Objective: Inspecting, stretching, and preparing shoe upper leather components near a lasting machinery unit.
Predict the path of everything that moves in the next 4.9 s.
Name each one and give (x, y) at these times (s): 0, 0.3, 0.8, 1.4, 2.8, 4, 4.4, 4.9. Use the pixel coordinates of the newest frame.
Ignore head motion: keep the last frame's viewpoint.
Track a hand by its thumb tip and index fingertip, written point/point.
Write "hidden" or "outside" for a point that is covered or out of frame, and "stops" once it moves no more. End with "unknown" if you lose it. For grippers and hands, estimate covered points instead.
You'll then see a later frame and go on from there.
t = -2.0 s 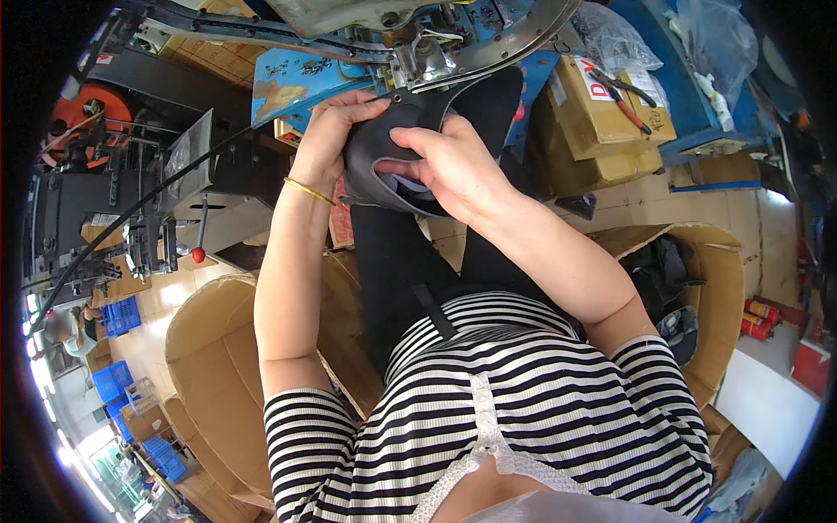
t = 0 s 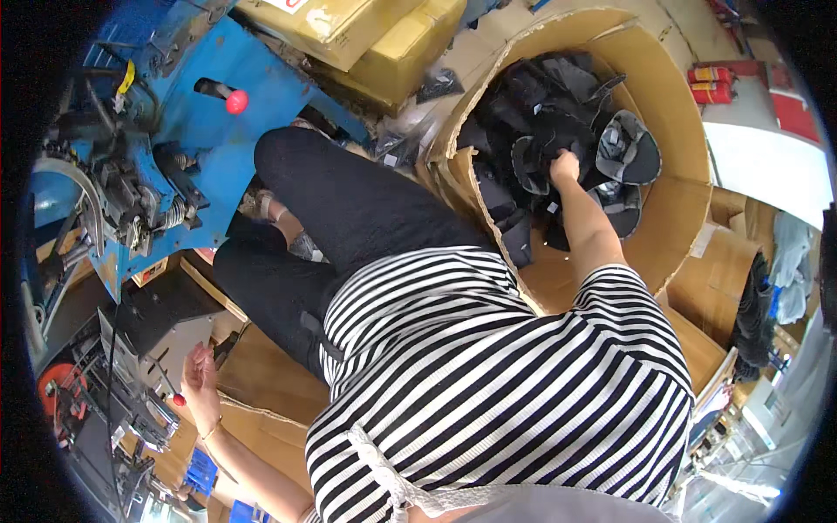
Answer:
black leather shoe upper: (560, 136) (562, 113) (319, 304) (316, 282) (285, 307) (184, 240) (180, 245) (172, 251)
left hand: (208, 357)/(202, 344) (204, 313)/(197, 295) (279, 331)/(266, 317) (305, 296)/(274, 279) (277, 300)/(264, 299) (130, 265)/(111, 255) (127, 274)/(112, 258) (128, 285)/(112, 266)
right hand: (549, 159)/(556, 143) (618, 90)/(616, 89) (226, 234)/(262, 227) (263, 248)/(262, 247) (285, 286)/(277, 258) (171, 173)/(174, 161) (172, 184)/(178, 160) (155, 189)/(158, 177)

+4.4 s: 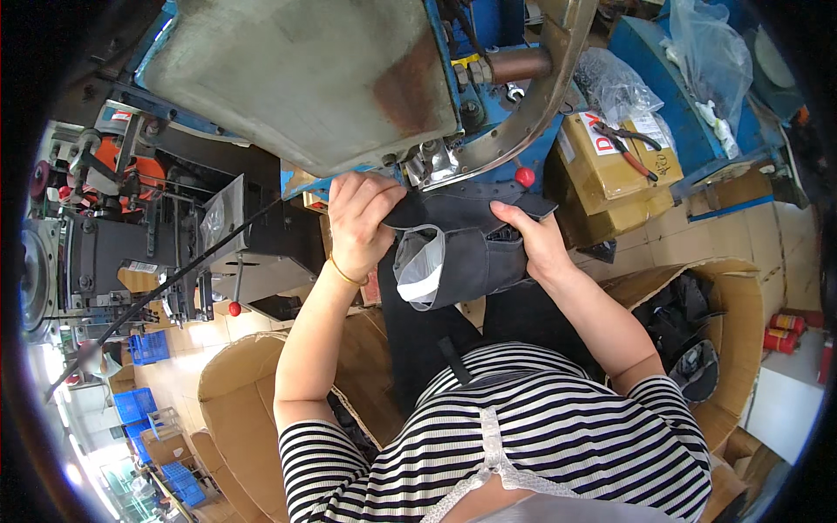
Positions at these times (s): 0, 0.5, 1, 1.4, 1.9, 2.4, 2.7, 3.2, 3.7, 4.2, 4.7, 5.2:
black leather shoe upper: (466, 248) (454, 244) (453, 244) (445, 239) (450, 241) (433, 239) (434, 241) (426, 242) (427, 248) (423, 254) (423, 253) (415, 252)
left hand: (384, 210)/(399, 191) (369, 215)/(382, 192) (373, 214)/(384, 193) (362, 216)/(369, 197) (375, 217)/(380, 198) (359, 222)/(363, 203) (362, 229)/(369, 210) (351, 230)/(359, 211) (354, 238)/(363, 220) (346, 209)/(359, 194) (413, 183)/(403, 186) (413, 190)/(402, 196)
right hand: (496, 206)/(497, 189) (485, 195)/(482, 185) (492, 195)/(488, 189) (477, 187)/(473, 180) (475, 189)/(470, 188) (458, 186)/(457, 180) (463, 189)/(459, 190) (462, 186)/(458, 192) (457, 189)/(459, 196) (446, 197)/(446, 199) (446, 195)/(442, 203) (443, 203)/(439, 209)

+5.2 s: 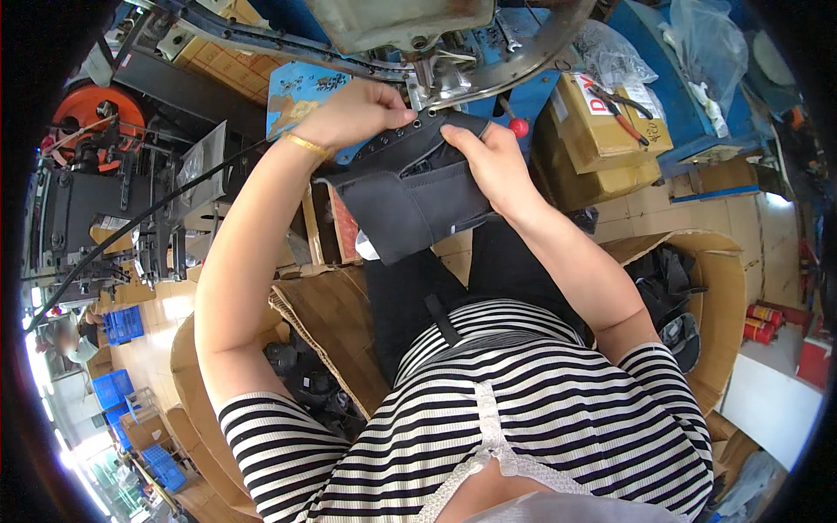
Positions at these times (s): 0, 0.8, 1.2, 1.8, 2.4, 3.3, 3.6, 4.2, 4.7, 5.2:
black leather shoe upper: (412, 183) (457, 270) (487, 276) (477, 229) (474, 173) (468, 168) (460, 169) (460, 164) (449, 165) (449, 166)
left hand: (415, 119)/(401, 127) (412, 269)/(424, 264) (456, 340)/(466, 315) (426, 217)/(425, 220) (410, 114)/(411, 134) (401, 115)/(402, 134) (406, 117)/(408, 140) (401, 117)/(395, 137) (408, 113)/(408, 136) (408, 120)/(408, 137)
right hand: (446, 131)/(439, 140) (477, 246)/(470, 239) (517, 260)/(501, 265) (515, 216)/(497, 205) (526, 140)/(502, 140) (508, 142)/(489, 143) (500, 146)/(482, 147) (480, 135)/(474, 137) (476, 143)/(469, 144) (470, 143)/(460, 142)

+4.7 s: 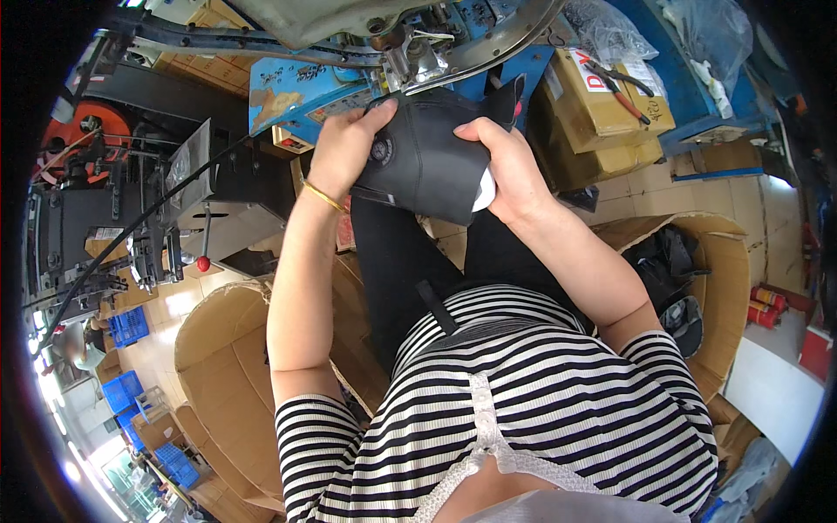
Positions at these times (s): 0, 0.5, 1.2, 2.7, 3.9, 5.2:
black leather shoe upper: (434, 152) (434, 152) (430, 152) (420, 147) (403, 147) (422, 211)
left hand: (388, 99)/(391, 122) (389, 106)/(390, 122) (394, 97)/(370, 105) (390, 97)/(374, 102) (395, 92)/(390, 92) (336, 197)/(351, 180)
right hand: (461, 127)/(454, 128) (454, 128)/(444, 127) (438, 132)/(435, 128) (410, 138)/(404, 125) (396, 130)/(391, 122) (399, 270)/(395, 246)

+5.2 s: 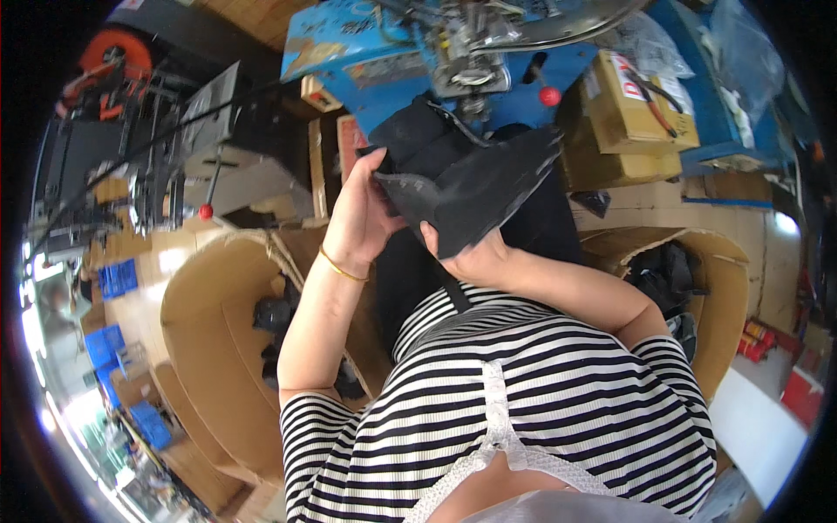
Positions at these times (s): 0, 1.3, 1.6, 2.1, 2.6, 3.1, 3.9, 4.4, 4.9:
black leather shoe upper: (458, 177) (401, 213) (426, 204) (442, 232) (465, 236) (497, 230) (504, 237) (508, 235) (537, 261)
red and black handled pliers: (649, 94) (649, 94) (649, 94) (649, 94) (649, 94) (649, 95) (533, 224) (537, 234) (577, 252)
left hand: (371, 149)/(387, 136) (306, 212)/(326, 183) (323, 216)/(342, 188) (401, 248)/(396, 229) (433, 242)/(426, 230) (471, 248)/(463, 223) (485, 240)/(479, 229) (490, 245)/(483, 231) (500, 277)/(502, 261)
right hand: (425, 234)/(424, 209) (397, 290)/(389, 273) (413, 303)/(403, 272) (502, 179)/(450, 192) (651, 110)/(662, 85) (654, 118)/(662, 100) (555, 243)/(557, 218) (557, 250)/(560, 236) (615, 252)/(615, 242)

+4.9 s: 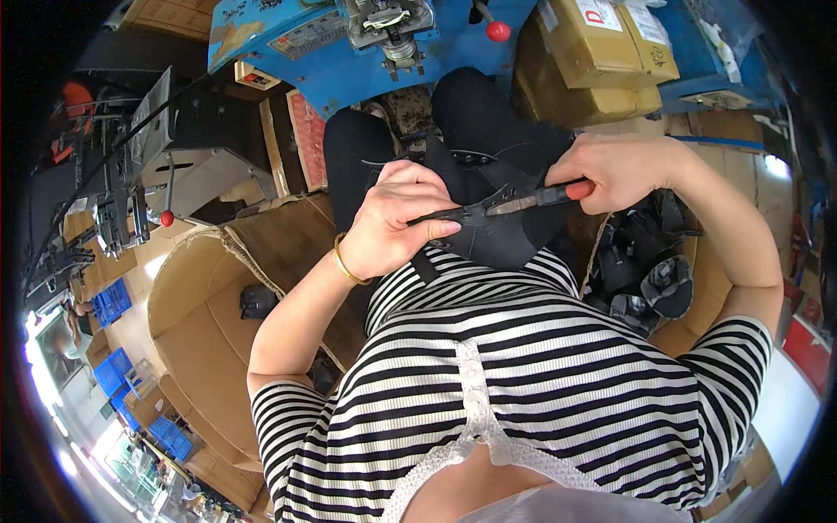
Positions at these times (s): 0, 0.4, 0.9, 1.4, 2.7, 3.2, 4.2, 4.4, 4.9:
black leather shoe upper: (494, 212) (490, 219) (425, 208) (411, 189) (405, 64) (424, 94) (242, 213) (166, 330) hidden
red and black handled pliers: (534, 199) (528, 209) (627, 48) (617, 28) stops
left hand: (452, 234)/(453, 216) (434, 251)/(433, 228) (377, 217)/(380, 190) (363, 192)/(360, 165) (351, 9)/(351, 29) (359, 77)/(356, 65) (198, 279)/(206, 250) (205, 340)/(209, 317) (367, 220)/(364, 202)
right hand: (590, 195)/(588, 184) (591, 195)/(575, 175) (634, 62)/(640, 43) (575, 62)/(589, 56) (444, 32)/(446, 46) (445, 103)/(433, 95) (392, 202)/(373, 197) (426, 171)/(417, 163) (634, 160)/(641, 149)

